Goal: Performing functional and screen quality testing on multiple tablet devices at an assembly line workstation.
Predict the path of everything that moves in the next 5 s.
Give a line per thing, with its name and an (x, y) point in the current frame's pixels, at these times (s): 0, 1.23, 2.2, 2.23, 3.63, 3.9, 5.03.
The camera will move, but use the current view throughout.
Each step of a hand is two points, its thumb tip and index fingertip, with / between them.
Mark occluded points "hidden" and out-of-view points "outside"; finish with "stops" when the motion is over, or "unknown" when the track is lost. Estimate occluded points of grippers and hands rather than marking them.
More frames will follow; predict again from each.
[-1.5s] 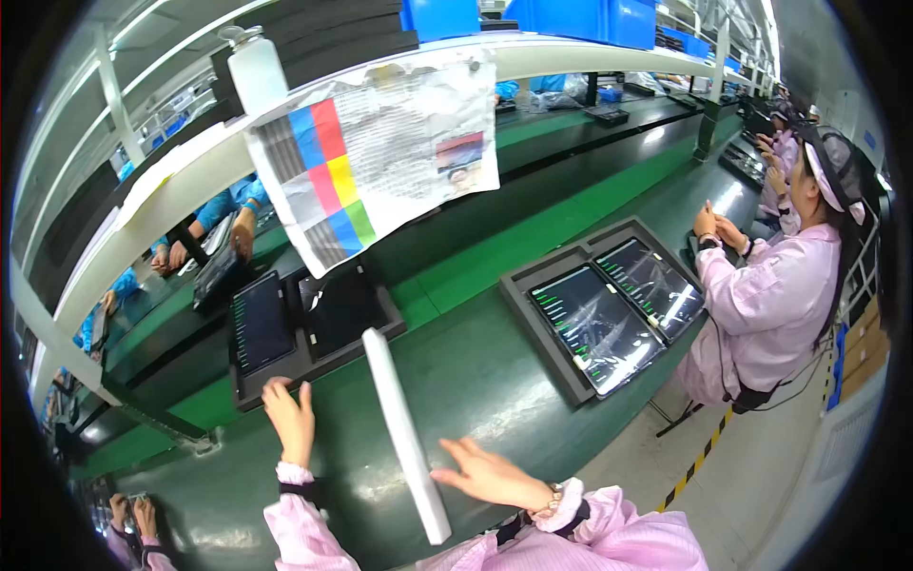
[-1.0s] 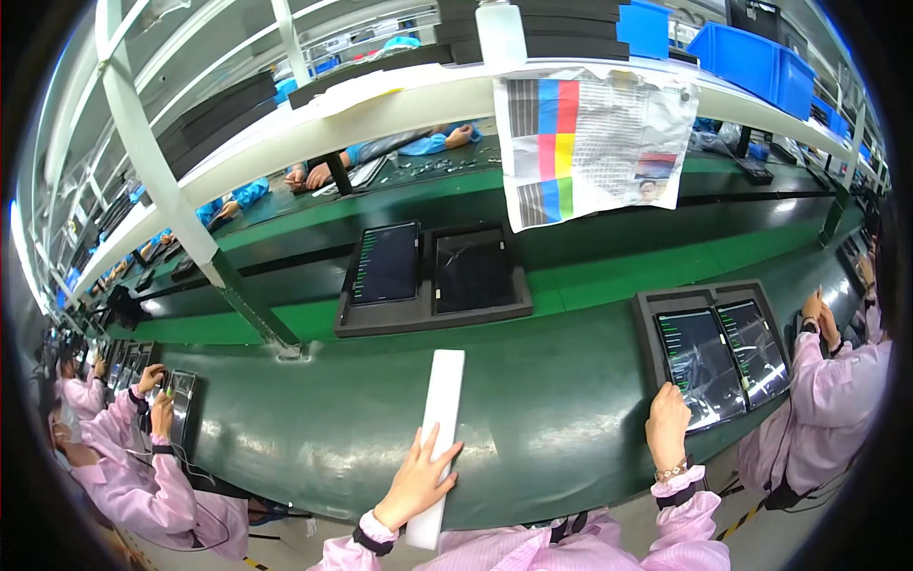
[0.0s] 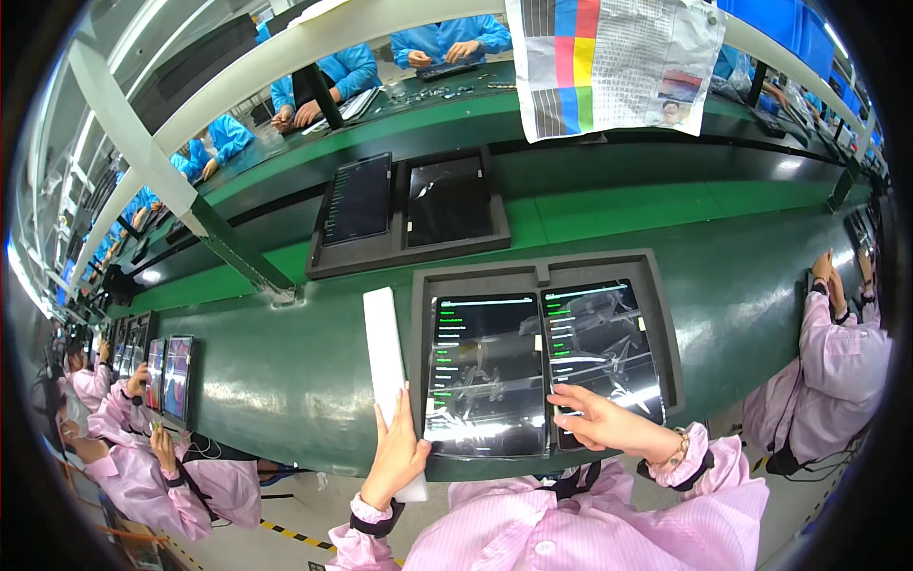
white foam strip: (391, 393) (422, 373) stops
black tablet: (486, 374) (527, 367) (510, 366) (512, 370) (608, 146) (602, 141) (629, 223)
left hand: (433, 442)/(402, 396) (436, 358)/(447, 332) (436, 422)/(474, 419) (437, 424)/(476, 421) (564, 265)/(555, 189) (564, 261)/(560, 188) (563, 232)/(557, 200)
right hand: (562, 422)/(559, 391) (619, 370)/(602, 359) (632, 325)/(633, 277) (633, 320)/(638, 272) (697, 131)/(661, 122) (689, 127)/(655, 117) (725, 221)/(694, 208)

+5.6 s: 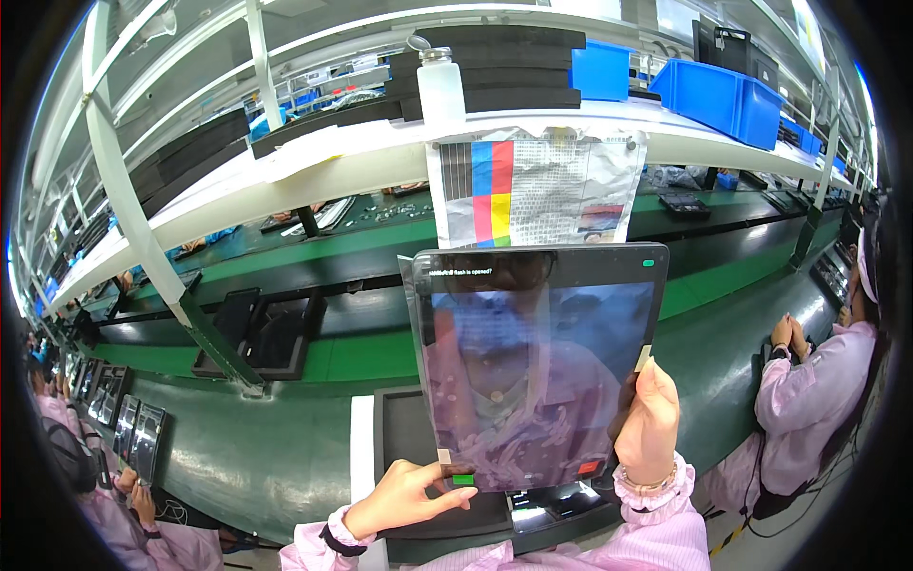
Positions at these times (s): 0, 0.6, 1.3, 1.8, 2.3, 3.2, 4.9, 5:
white foam strip: (362, 471) (362, 471) (362, 471) (362, 471) (362, 471) (362, 471) (477, 424) (479, 422)
black tablet: (532, 368) (520, 367) (519, 366) (523, 366) (519, 365) (513, 374) (405, 422) (405, 422)
left hand: (463, 492)/(463, 473) (469, 496)/(470, 471) (466, 491)/(466, 476) (464, 489)/(462, 472) (463, 487)/(461, 472) (458, 487)/(454, 467) (494, 505)/(501, 468) (500, 500)/(507, 463)
right hand: (652, 362)/(625, 363) (636, 357)/(602, 348) (635, 356)/(598, 348) (633, 359)/(602, 347) (629, 359)/(596, 347) (614, 364)/(588, 359) (606, 429)/(590, 421) (614, 432)/(599, 425)

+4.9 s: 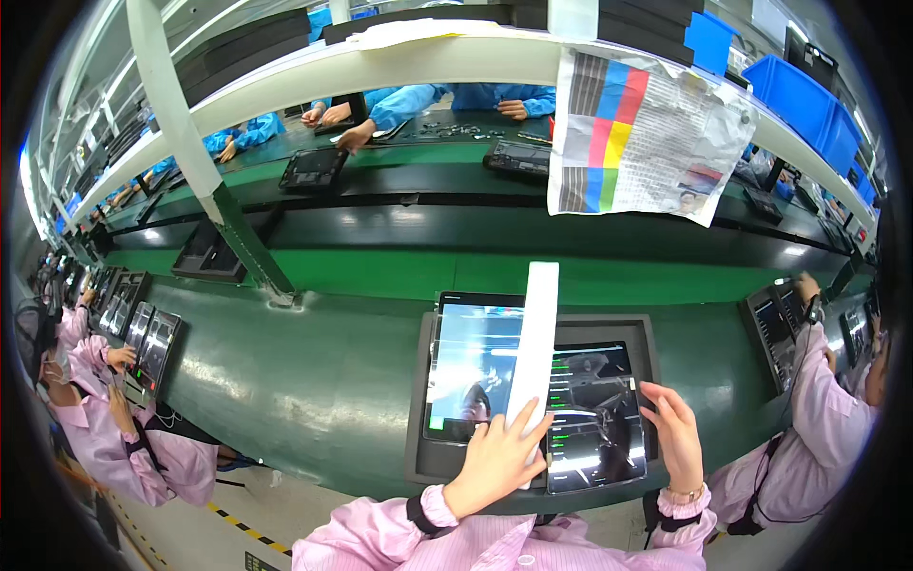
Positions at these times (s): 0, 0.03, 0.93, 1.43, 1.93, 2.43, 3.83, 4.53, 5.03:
black tablet: (595, 415) (595, 415) (598, 420) (596, 416) (627, 398) (553, 396) (545, 435) (607, 338) (619, 278)
left hand: (533, 461)/(552, 421) (540, 455)/(558, 416) (429, 446)/(423, 426) (428, 434)/(428, 418) (439, 436)/(437, 422) (459, 427)/(483, 414) (455, 446)/(477, 434) (549, 295)/(547, 305) (545, 368)/(545, 350)
right hand: (663, 399)/(647, 388) (668, 404)/(653, 393) (646, 418)/(647, 411) (648, 399)/(634, 405) (691, 397)/(677, 401) (633, 426)/(624, 426) (621, 428)/(610, 419) (683, 339)/(669, 350) (705, 273)/(686, 266)

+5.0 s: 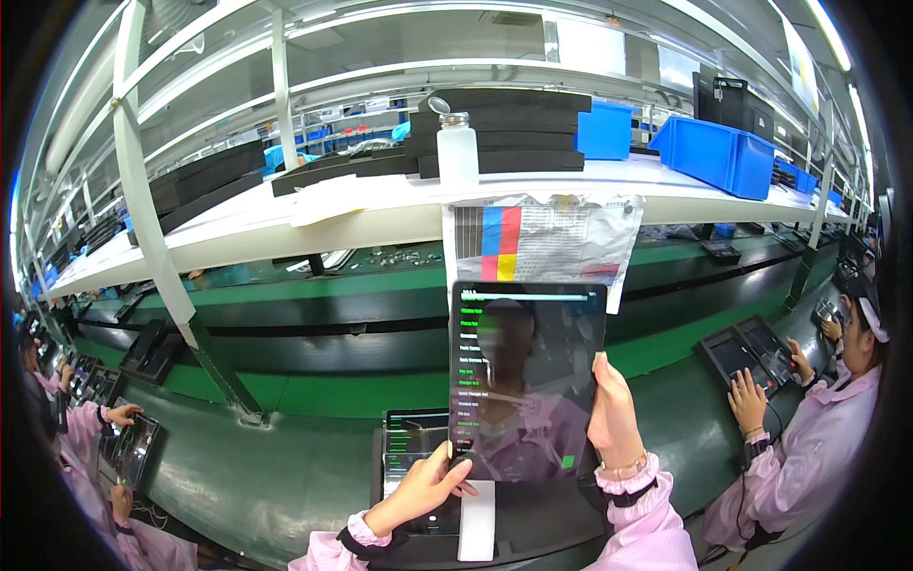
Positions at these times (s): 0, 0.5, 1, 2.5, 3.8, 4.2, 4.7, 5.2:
black tablet: (525, 381) (510, 361) (507, 359) (534, 453) (531, 451) (528, 451) (533, 449) (537, 461)
left hand: (470, 462)/(473, 448) (467, 460)/(467, 444) (462, 456)/(465, 442) (461, 536)/(451, 523) (452, 558)/(448, 549) (451, 554)/(455, 548) (460, 558)/(459, 549) (459, 538)/(448, 517)
right hand: (601, 359)/(582, 359) (594, 335)/(564, 331) (592, 332)/(559, 328) (643, 447)/(621, 452) (649, 442)/(623, 462) (650, 438)/(625, 460) (648, 438)/(628, 465) (636, 451)/(602, 442)

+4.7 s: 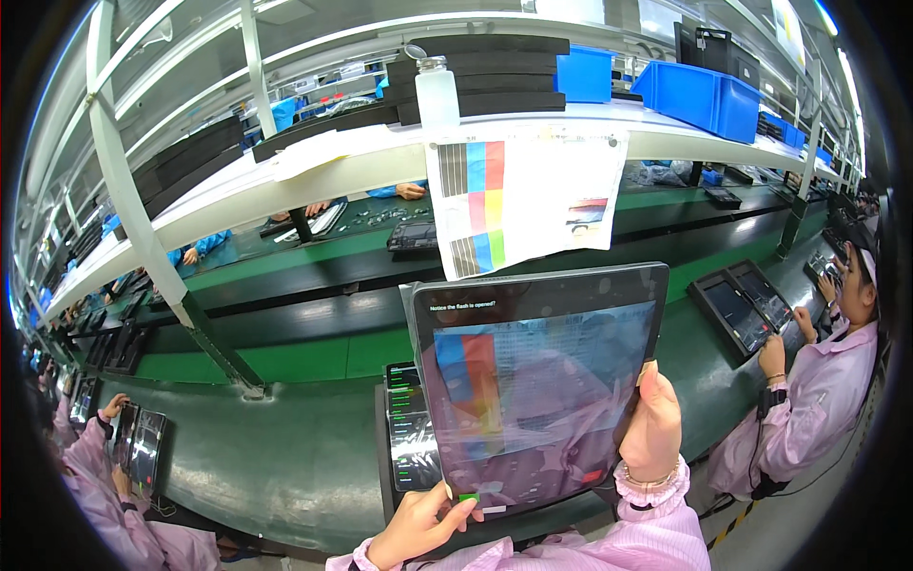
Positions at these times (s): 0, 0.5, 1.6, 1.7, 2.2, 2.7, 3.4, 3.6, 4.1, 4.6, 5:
white foam strip: (494, 510) hidden (487, 386) (495, 383) (594, 393) stops
black tablet: (536, 390) (541, 400) (547, 413) (543, 410) (536, 409) stops
left hand: (474, 510)/(472, 501) (470, 487)/(458, 467) (505, 468)/(489, 425) (514, 466)/(497, 423) (550, 496)/(535, 464) (539, 507)/(522, 480) (538, 522)/(520, 488) (537, 522)/(525, 487) (531, 513)/(512, 480) (530, 512)/(510, 484) (529, 515)/(523, 489)
right hand: (653, 366)/(635, 396) (642, 381)/(606, 373) (591, 366)/(577, 361) (582, 372)/(592, 346) (610, 415)/(607, 387) stops

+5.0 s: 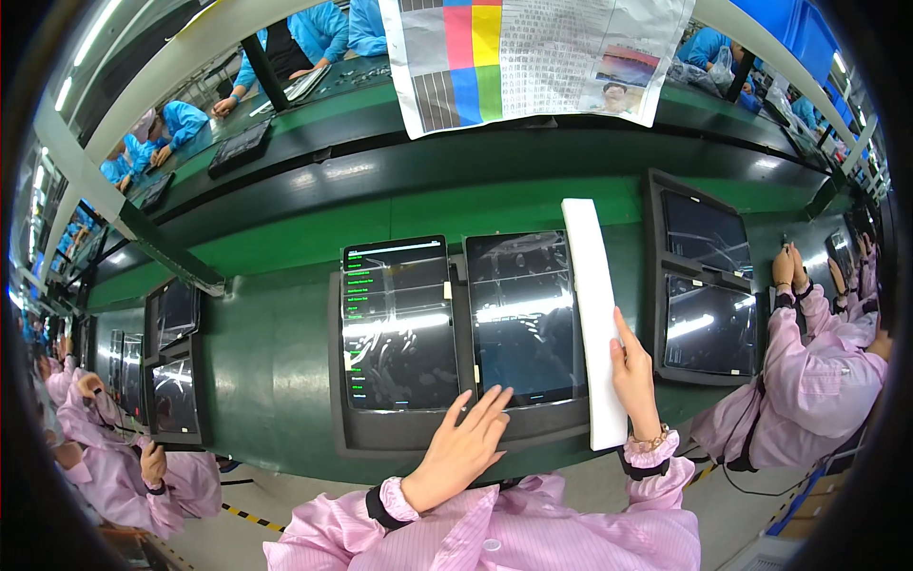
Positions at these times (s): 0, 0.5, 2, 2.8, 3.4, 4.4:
white foam strip: (598, 323) hidden (370, 299) (373, 356) (337, 395) (330, 392)
black foam tablet tray: (464, 343) (464, 343) (321, 191) (274, 207) stops
black foam tablet tray: (703, 278) (703, 278) (703, 278) (700, 305) (483, 370) (468, 359)
left hand: (500, 455)/(496, 425) (504, 455)/(493, 412) (308, 264)/(287, 234) (382, 412)/(388, 377) (358, 416)/(342, 375) (348, 383)/(333, 347)

